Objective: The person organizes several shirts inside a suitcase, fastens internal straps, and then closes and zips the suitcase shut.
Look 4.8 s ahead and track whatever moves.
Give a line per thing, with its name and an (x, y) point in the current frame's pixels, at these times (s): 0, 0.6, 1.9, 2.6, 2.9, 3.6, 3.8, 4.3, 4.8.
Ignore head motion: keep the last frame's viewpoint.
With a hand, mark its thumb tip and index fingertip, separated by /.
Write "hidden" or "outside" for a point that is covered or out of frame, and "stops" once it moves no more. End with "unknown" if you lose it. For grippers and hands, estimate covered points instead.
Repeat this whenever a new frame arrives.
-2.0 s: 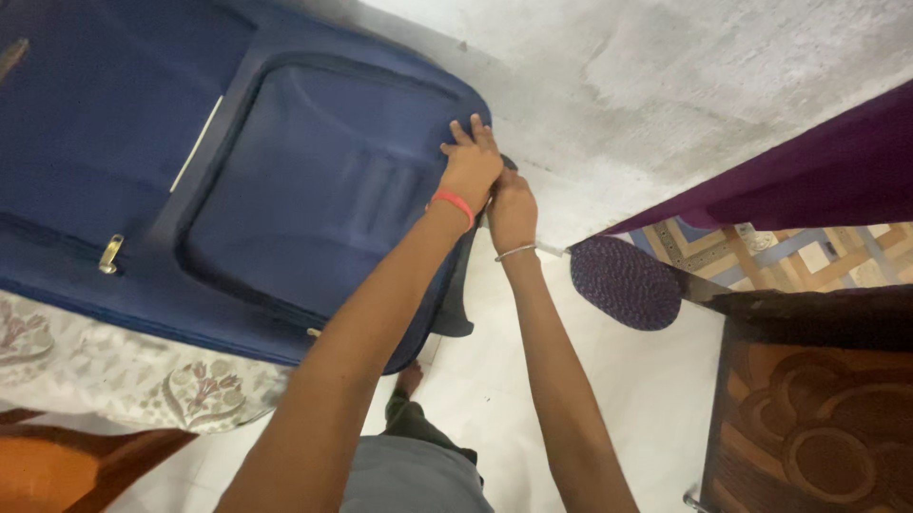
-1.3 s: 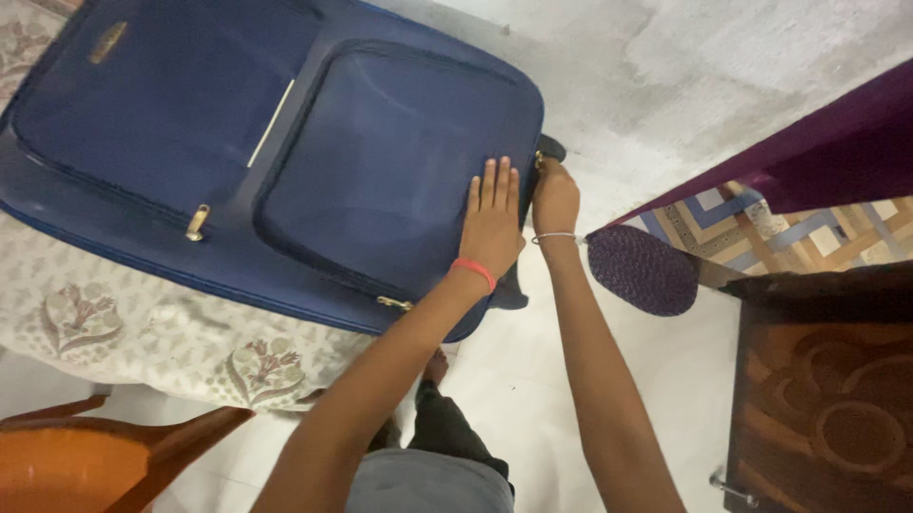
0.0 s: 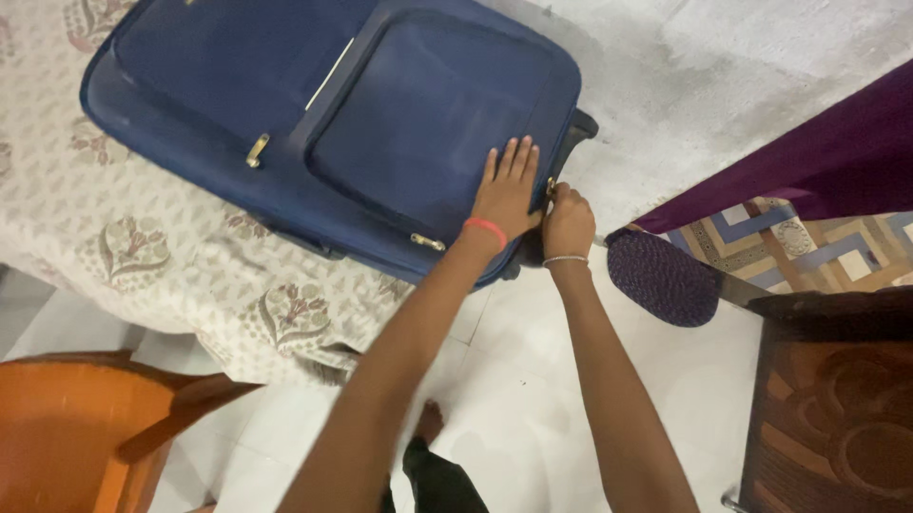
navy blue suitcase: (340, 121) (336, 125) (327, 137) (341, 145) (337, 146) (332, 129) (333, 132) (325, 127) (331, 133)
left hand: (538, 212)/(535, 146) (506, 268)/(512, 209) (461, 269)/(479, 225) (463, 267)/(482, 221) (449, 271)/(466, 225) (468, 238)/(483, 201) (462, 239)/(481, 203) (456, 246)/(471, 210) (464, 243)/(478, 207)
right hand: (559, 202)/(557, 197) (549, 224)/(549, 214) (532, 257)/(527, 251) (467, 283)/(478, 288) (465, 290)/(476, 292) (501, 263)/(511, 267) (491, 269)/(500, 273) (508, 261)/(514, 272) (481, 277)/(484, 278)

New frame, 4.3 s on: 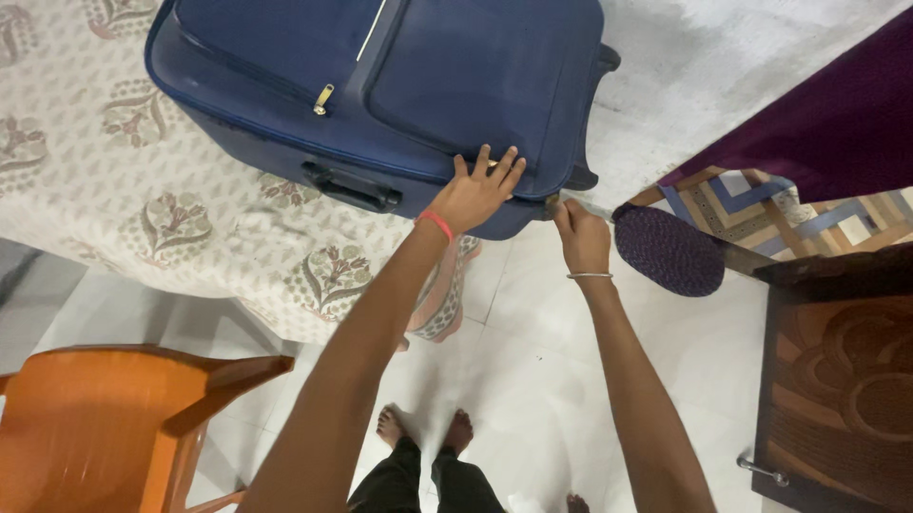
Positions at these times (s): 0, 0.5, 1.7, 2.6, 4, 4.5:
navy blue suitcase: (382, 83) (388, 88) (390, 84) (401, 94) (367, 74) (372, 79)
left hand: (505, 196)/(521, 158) (513, 192)/(526, 156) (553, 190)/(551, 137) (468, 191)/(469, 199) (471, 161)/(461, 165) (463, 167)/(450, 166)
right hand: (559, 203)/(564, 216) (535, 219)/(536, 223) (541, 208)/(543, 207) (540, 213)/(531, 227) (525, 215)/(524, 221) (523, 215)/(517, 218)

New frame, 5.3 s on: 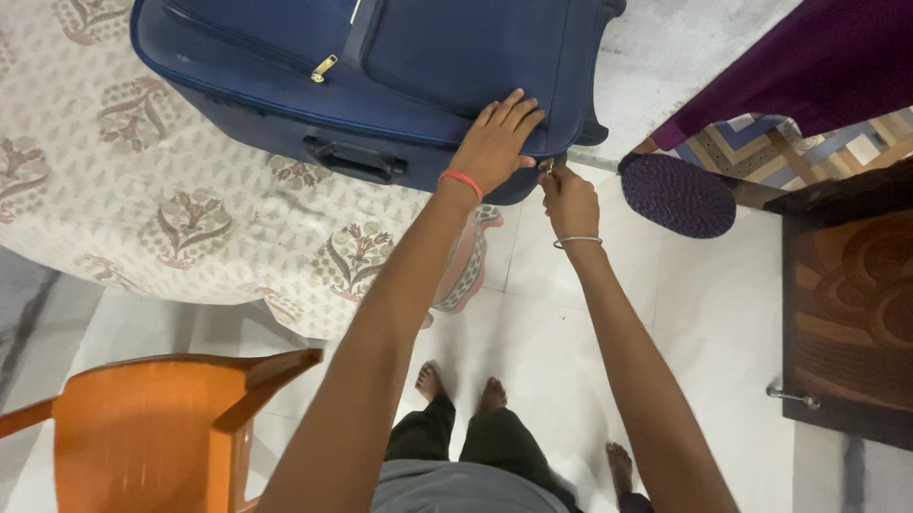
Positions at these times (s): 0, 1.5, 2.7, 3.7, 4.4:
navy blue suitcase: (374, 60) (391, 33) (440, 83) (448, 87) (436, 84)
left hand: (534, 165)/(539, 112) (369, 80)/(363, 47) outside outside outside
right hand: (543, 175)/(543, 185) (374, 52)/(395, 65) outside outside outside

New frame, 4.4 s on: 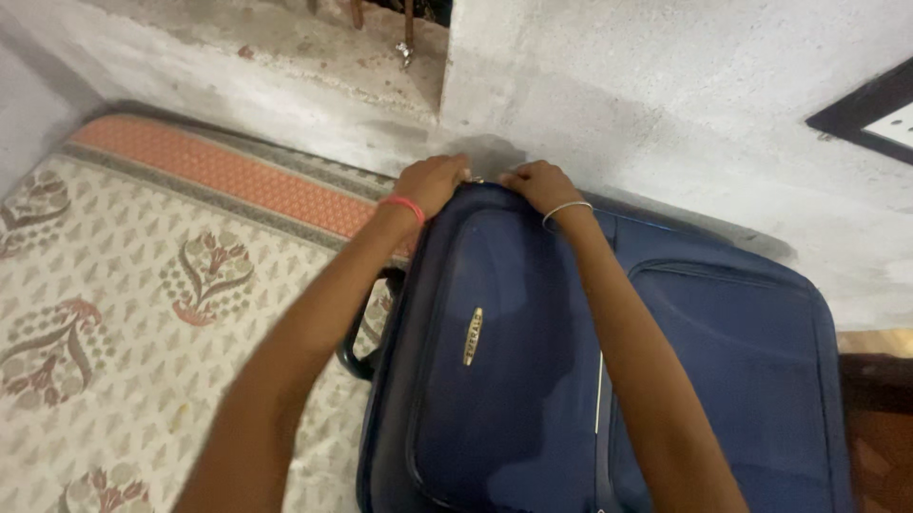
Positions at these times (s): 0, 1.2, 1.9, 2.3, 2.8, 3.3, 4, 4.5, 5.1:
navy blue suitcase: (602, 363) (597, 346) (603, 350) (600, 351) (607, 388) (605, 412) (624, 460) (624, 436) (628, 456)
left hand: (465, 171)/(461, 172) (439, 181)/(432, 191) (434, 180)/(441, 189) (431, 190)/(426, 179) (413, 230)/(421, 206) (377, 288)/(382, 290) (383, 416)/(372, 417) (364, 381)/(379, 385) (356, 433)/(342, 418)
right hand: (502, 181)/(511, 180) (447, 165)/(456, 171) (462, 155)/(463, 160) (471, 169)/(471, 168) (420, 236)/(412, 232) (387, 290)/(381, 278) (386, 387)/(378, 378) outside outside/(370, 497)

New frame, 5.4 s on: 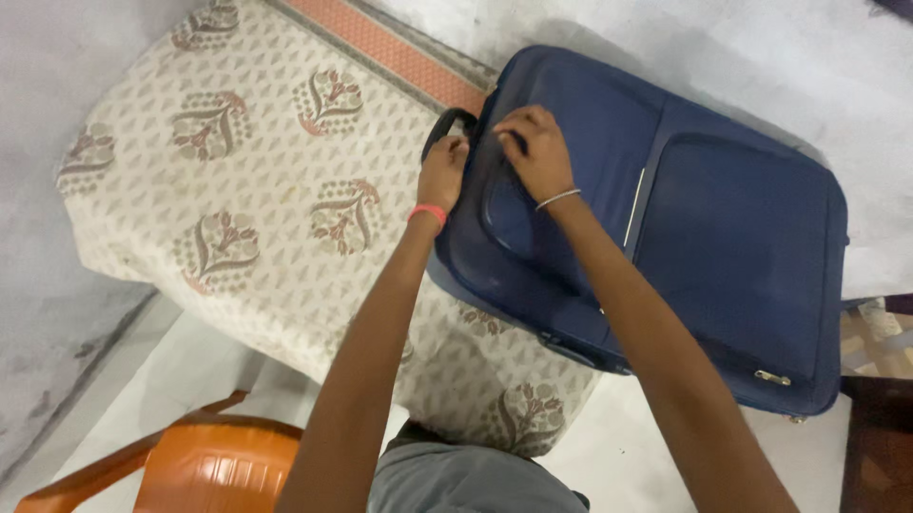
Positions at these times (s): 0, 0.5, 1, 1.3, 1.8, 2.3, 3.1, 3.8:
navy blue suitcase: (638, 228) (636, 248) (638, 242) (641, 241) (645, 242) (651, 240) (652, 242) (663, 244)
left hand: (464, 145)/(465, 140) (492, 109)/(492, 111) (491, 118)/(486, 122) (466, 171)/(459, 179) (456, 190)/(453, 192) (452, 210)/(453, 216) (439, 232)/(433, 239) (446, 257)/(450, 253)
right hand: (501, 137)/(501, 133) (510, 112)/(513, 93) (509, 114)/(511, 95) (513, 110)/(514, 94) (467, 180)/(463, 172) (468, 186)/(460, 188) (462, 243)/(460, 224) (488, 297)/(487, 251)

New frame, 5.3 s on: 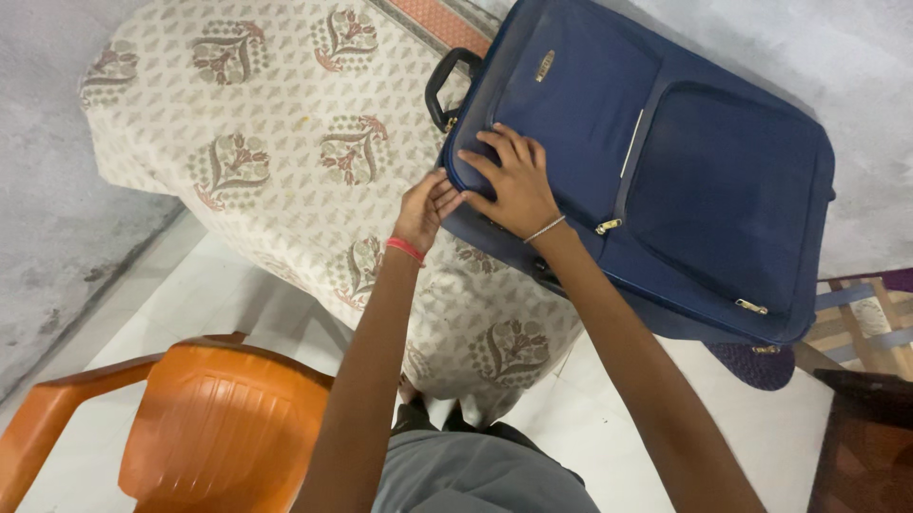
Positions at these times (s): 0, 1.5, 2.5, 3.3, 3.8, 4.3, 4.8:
navy blue suitcase: (635, 171) (636, 170) (641, 170) (641, 175) (631, 187) (642, 185) (635, 194)
left hand: (438, 174)/(449, 174) (447, 185)/(434, 175) (437, 155)/(434, 162) (504, 226)/(503, 231) (511, 236)/(511, 243) (572, 266)/(568, 270) (557, 267)/(554, 275)
right hand: (466, 197)/(464, 156) (443, 180)/(441, 175) (495, 149)/(508, 117) (537, 213)/(543, 181) (585, 274)/(586, 261) (606, 293)/(609, 271) (667, 308)/(658, 294)

